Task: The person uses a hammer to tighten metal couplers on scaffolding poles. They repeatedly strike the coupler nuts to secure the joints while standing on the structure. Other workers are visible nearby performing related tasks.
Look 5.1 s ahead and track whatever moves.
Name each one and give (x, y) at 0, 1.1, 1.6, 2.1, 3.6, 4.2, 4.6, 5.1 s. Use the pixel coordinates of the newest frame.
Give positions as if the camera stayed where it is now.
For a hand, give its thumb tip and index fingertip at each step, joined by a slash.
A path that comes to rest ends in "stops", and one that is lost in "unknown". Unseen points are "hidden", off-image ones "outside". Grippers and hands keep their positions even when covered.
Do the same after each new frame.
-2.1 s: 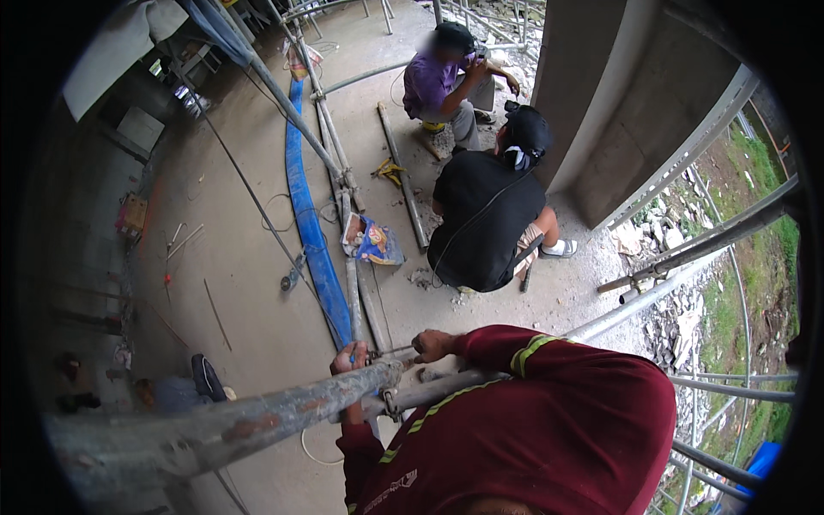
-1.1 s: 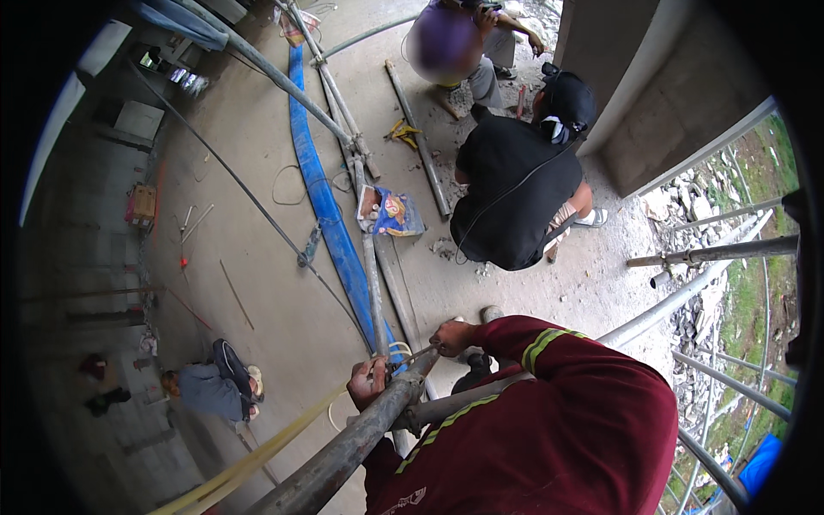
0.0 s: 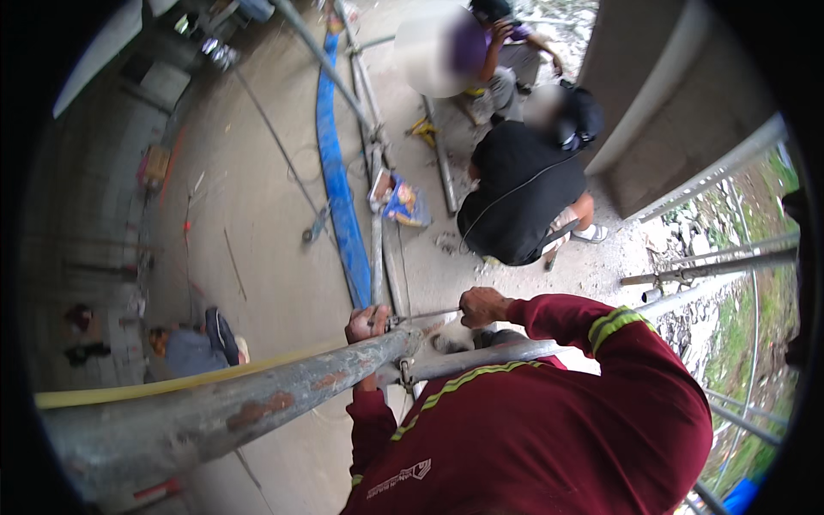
metal ratchet wrench: (431, 314) (452, 285) (445, 300) (422, 327) (589, 426) (626, 445) (661, 427) (708, 392)
left hand: (384, 306)/(382, 308) (395, 284)/(390, 282) (386, 289)/(385, 286) (380, 336)/(376, 322) (465, 422)/(463, 415) (625, 389)/(607, 383) (659, 360)/(646, 359) (683, 290)/(674, 297)
right hand: (470, 318)/(473, 313) (480, 292)/(484, 288) (475, 309)/(478, 304) (429, 333)/(439, 326) (583, 422)/(575, 422) (627, 441)/(618, 443) (664, 421)/(661, 419) (720, 378)/(718, 371)

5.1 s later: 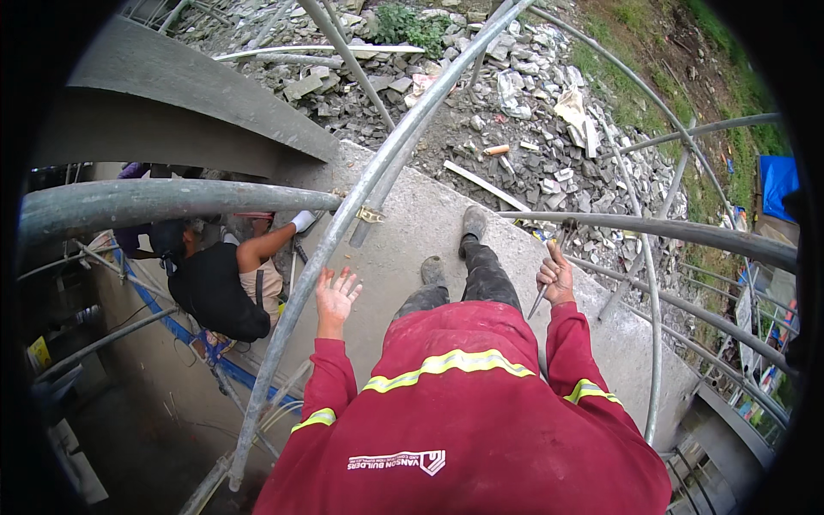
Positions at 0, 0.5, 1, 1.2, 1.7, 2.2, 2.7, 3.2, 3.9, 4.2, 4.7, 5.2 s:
metal ratchet wrench: (545, 283) (480, 153) (466, 108) (472, 104) (521, 51) (506, 40) outside (332, 135) (350, 192) (347, 193) stops
long galvanized steel pipe: (341, 225) (406, 144) (425, 130) (435, 125) (426, 133) (457, 158) (473, 182) (457, 203) (448, 214) (430, 216) (452, 228) (466, 235)
left hand: (322, 269)/(334, 273) (309, 257)/(324, 263) (316, 268)/(327, 266) (319, 269)/(331, 269) (291, 290)/(307, 278) (381, 229)/(369, 251) (365, 209)/(363, 221) (362, 212)/(362, 219) (366, 217)/(366, 222) (362, 216)/(361, 219) stops
right hand: (558, 247)/(548, 240) (485, 121)/(478, 119) (458, 103)/(445, 102) (468, 100)/(455, 98) (507, 27)/(492, 27) (488, 24)/(475, 23) outside (336, 145)/(339, 149) (343, 202)/(351, 205) (343, 202)/(348, 203) (341, 203)/(348, 204) (335, 203)/(342, 204)

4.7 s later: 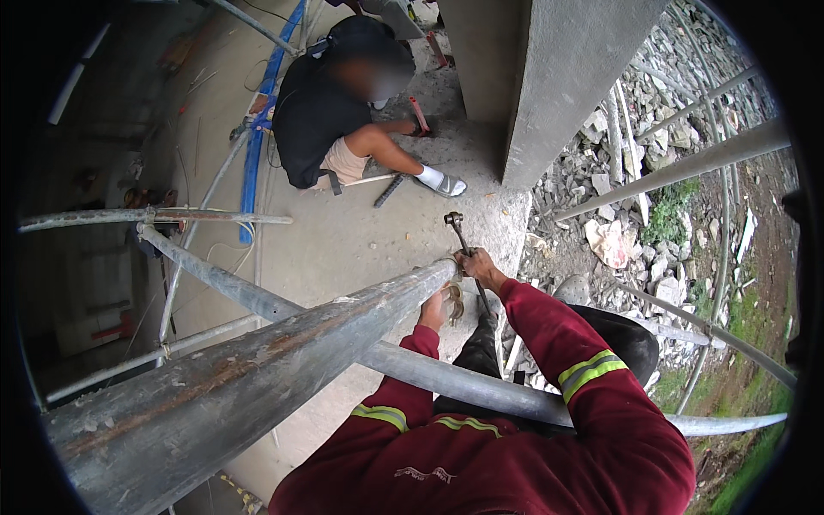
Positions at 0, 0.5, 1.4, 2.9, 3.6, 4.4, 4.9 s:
metal ratchet wrench: (469, 257) (466, 261) (468, 259) (464, 265) (494, 275) (484, 270) (485, 271)
long galvanized steel pipe: (457, 385) (453, 405) (447, 398) (464, 357) (440, 349) (444, 337) (444, 337)
brass scaffold coupler: (455, 288) (454, 295) (446, 295) (424, 312) (413, 309) (414, 301) (412, 300)
left hand: (444, 280)/(447, 275) (441, 287)/(444, 281) (439, 292)/(439, 286) (415, 317)/(422, 306) (415, 305)/(427, 296) (411, 300)/(420, 285) (410, 301)/(422, 287)
right hand: (454, 255)/(455, 263) (450, 258)/(452, 262) (453, 268)/(457, 267) (433, 278)/(438, 275) (463, 267)/(470, 277) (453, 262)/(463, 273) (453, 264)/(464, 273)

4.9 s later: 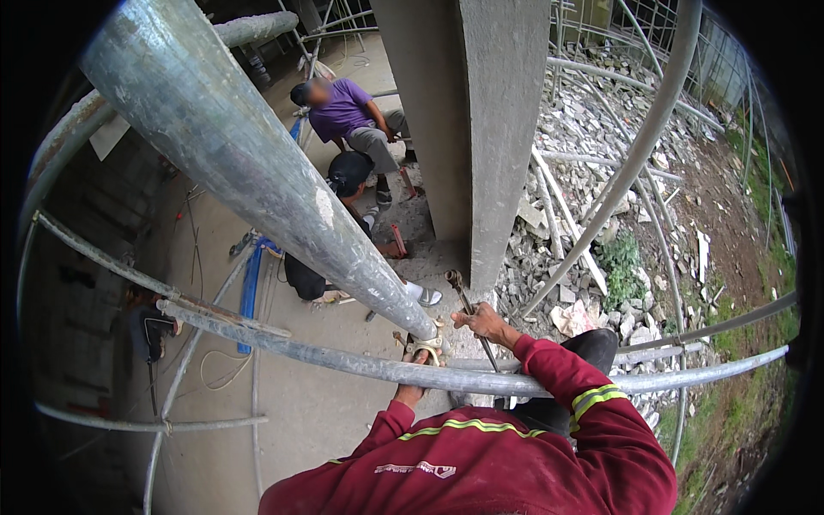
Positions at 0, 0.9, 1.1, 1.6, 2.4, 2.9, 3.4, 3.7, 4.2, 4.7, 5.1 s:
metal ratchet wrench: (474, 319) (453, 322) (455, 323) (468, 329) (475, 333) (468, 313) (482, 331) (470, 321) (484, 320) (474, 337) (426, 347)
long galvanized steel pipe: (451, 379) (455, 372) (454, 370) (439, 369) (440, 368) (429, 370) (431, 364) (418, 358) (434, 352) (430, 360) (430, 357)
brass scaffold coupler: (426, 346) (415, 340) (419, 339) (430, 330) (431, 326) (434, 329) (433, 326) (436, 335) (426, 337) (424, 354) (424, 357)
left hand: (423, 351)/(429, 345) (407, 350)/(406, 339) (410, 348)/(410, 338) (429, 353)/(419, 330) (415, 348)/(432, 329) (413, 352)/(425, 331) (408, 359)/(419, 351) (412, 361)/(418, 353) (403, 361)/(419, 344) (406, 382)/(422, 353) (416, 372)/(424, 355)
right hand: (452, 315)/(459, 326) (424, 331)/(431, 330) (431, 329)/(440, 329) (442, 323)/(448, 321) (451, 302)/(450, 312) (449, 298)/(456, 309) (454, 308)/(456, 315) (453, 316)/(456, 318) (455, 308)/(460, 300) (453, 351)/(452, 349) (442, 350)/(417, 321)

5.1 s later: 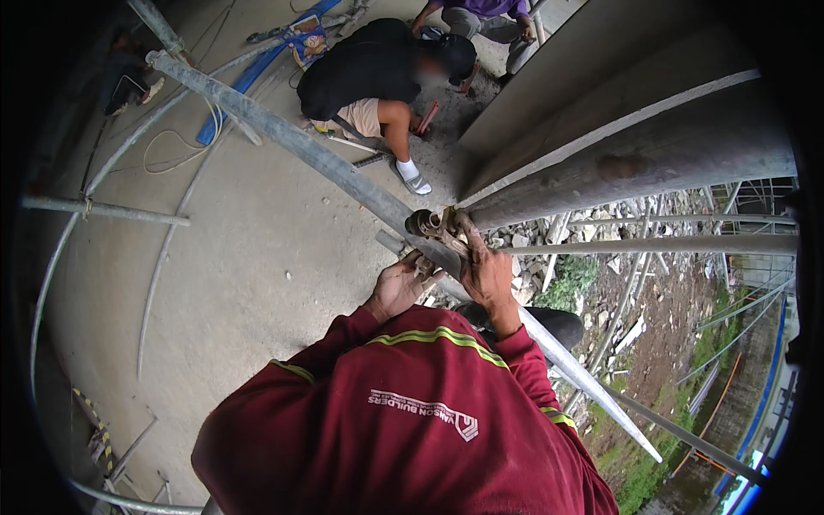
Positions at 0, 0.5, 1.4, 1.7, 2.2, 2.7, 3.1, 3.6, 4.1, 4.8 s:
metal ratchet wrench: (453, 245) (442, 262) (442, 251) (450, 246) (449, 246) (440, 254) (438, 254) (552, 257) (512, 238) (474, 227)
long galvanized steel pipe: (442, 255) (443, 245) (425, 229) (430, 237) (432, 240) (438, 237) (435, 237) (453, 260) (456, 265) (449, 263)
brass scaffold coupler: (435, 251) (448, 236) (446, 234) (447, 232) (449, 229) (454, 229) (449, 229) (440, 242) (442, 237) (443, 236)
left hand: (409, 260)/(428, 246) (429, 263)/(431, 246) (433, 263)/(436, 249) (433, 264)/(439, 249) (438, 263)/(435, 243) (439, 262)/(439, 245) (439, 265)/(439, 248) (434, 259)/(435, 244) (431, 258)/(433, 246) (427, 262)/(428, 253)
right hand: (465, 257)/(465, 213) (445, 277)/(445, 254) (432, 264)/(446, 251) (432, 268)/(447, 243) (442, 263)/(454, 255) (445, 266)/(450, 253) (441, 266)/(448, 250) (549, 264)/(533, 269) (519, 229)/(521, 228) (492, 207)/(494, 206)

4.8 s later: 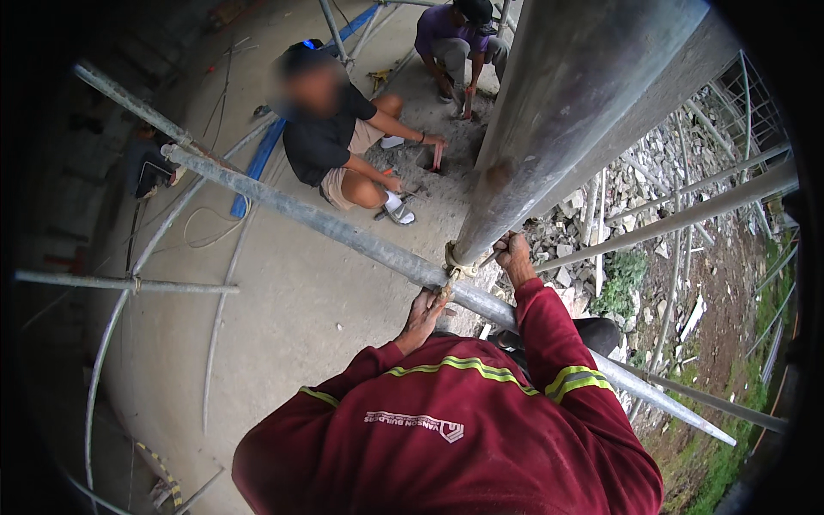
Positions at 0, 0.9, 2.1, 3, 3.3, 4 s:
metal ratchet wrench: (493, 254) (465, 216) (500, 250) (507, 268) (511, 259) (442, 302)
long galvanized steel pipe: (466, 295) (471, 293) (469, 295) (469, 296) (467, 293) (446, 278)
brass scaffold coupler: (456, 270) (439, 263) (457, 272) (455, 272) (456, 273) (461, 269)
left hand: (443, 297)/(446, 289) (427, 286)/(428, 264) (441, 305)/(452, 282) (441, 306)/(448, 283) (442, 298)/(446, 284) (445, 303)/(448, 291)
right hand: (506, 229)/(507, 229) (456, 224)/(462, 241) (479, 234)/(482, 245) (482, 245)/(485, 247) (484, 244)/(487, 237) (446, 314)/(451, 288)

